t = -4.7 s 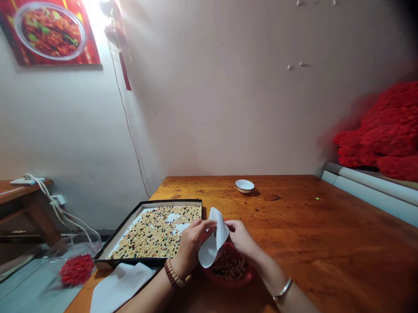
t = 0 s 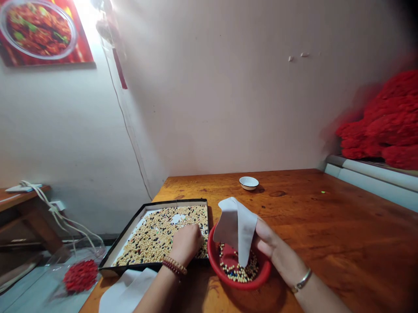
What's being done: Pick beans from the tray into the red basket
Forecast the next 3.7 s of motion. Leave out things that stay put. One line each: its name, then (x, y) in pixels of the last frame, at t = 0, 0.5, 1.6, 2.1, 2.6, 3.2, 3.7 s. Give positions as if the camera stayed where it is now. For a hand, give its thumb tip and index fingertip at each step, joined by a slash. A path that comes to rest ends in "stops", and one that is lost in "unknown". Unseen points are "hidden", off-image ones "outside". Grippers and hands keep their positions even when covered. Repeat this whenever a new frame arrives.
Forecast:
white wiping cloth: (242, 227) (245, 228) (243, 231) (239, 239) (238, 244) (237, 250) (236, 248)
left hand: (197, 234)/(198, 238) (197, 235)/(198, 238) (205, 222)/(208, 226) (225, 232)/(224, 239) (225, 232)/(222, 238) (225, 238)/(221, 236) (225, 232)/(218, 233)

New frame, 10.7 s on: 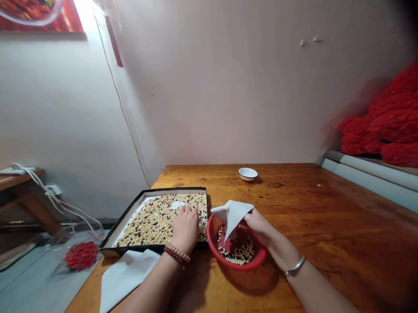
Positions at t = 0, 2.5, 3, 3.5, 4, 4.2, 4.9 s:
white wiping cloth: (233, 216) hidden (232, 223) (231, 225) (232, 217) stops
left hand: (197, 216)/(195, 217) (212, 209)/(213, 212) (222, 215)/(223, 217) (222, 218)/(218, 217) (198, 213)/(201, 215) (197, 220)/(198, 223) (201, 218)/(203, 223)

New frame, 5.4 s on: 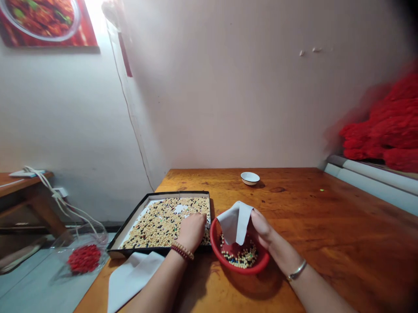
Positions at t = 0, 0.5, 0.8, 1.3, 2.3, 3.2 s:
white wiping cloth: (235, 222) (234, 221) (234, 220) (232, 233) (233, 216) (232, 217)
left hand: (201, 222)/(202, 225) (207, 210)/(209, 213) (226, 221)/(226, 223) (223, 221)/(222, 221) (202, 220)/(203, 223) (200, 218)/(201, 220)
right hand: (239, 209)/(239, 214) (236, 209)/(236, 214) (229, 215)/(228, 218) (226, 225)/(223, 224) (238, 208)/(236, 208) (236, 208)/(236, 209)

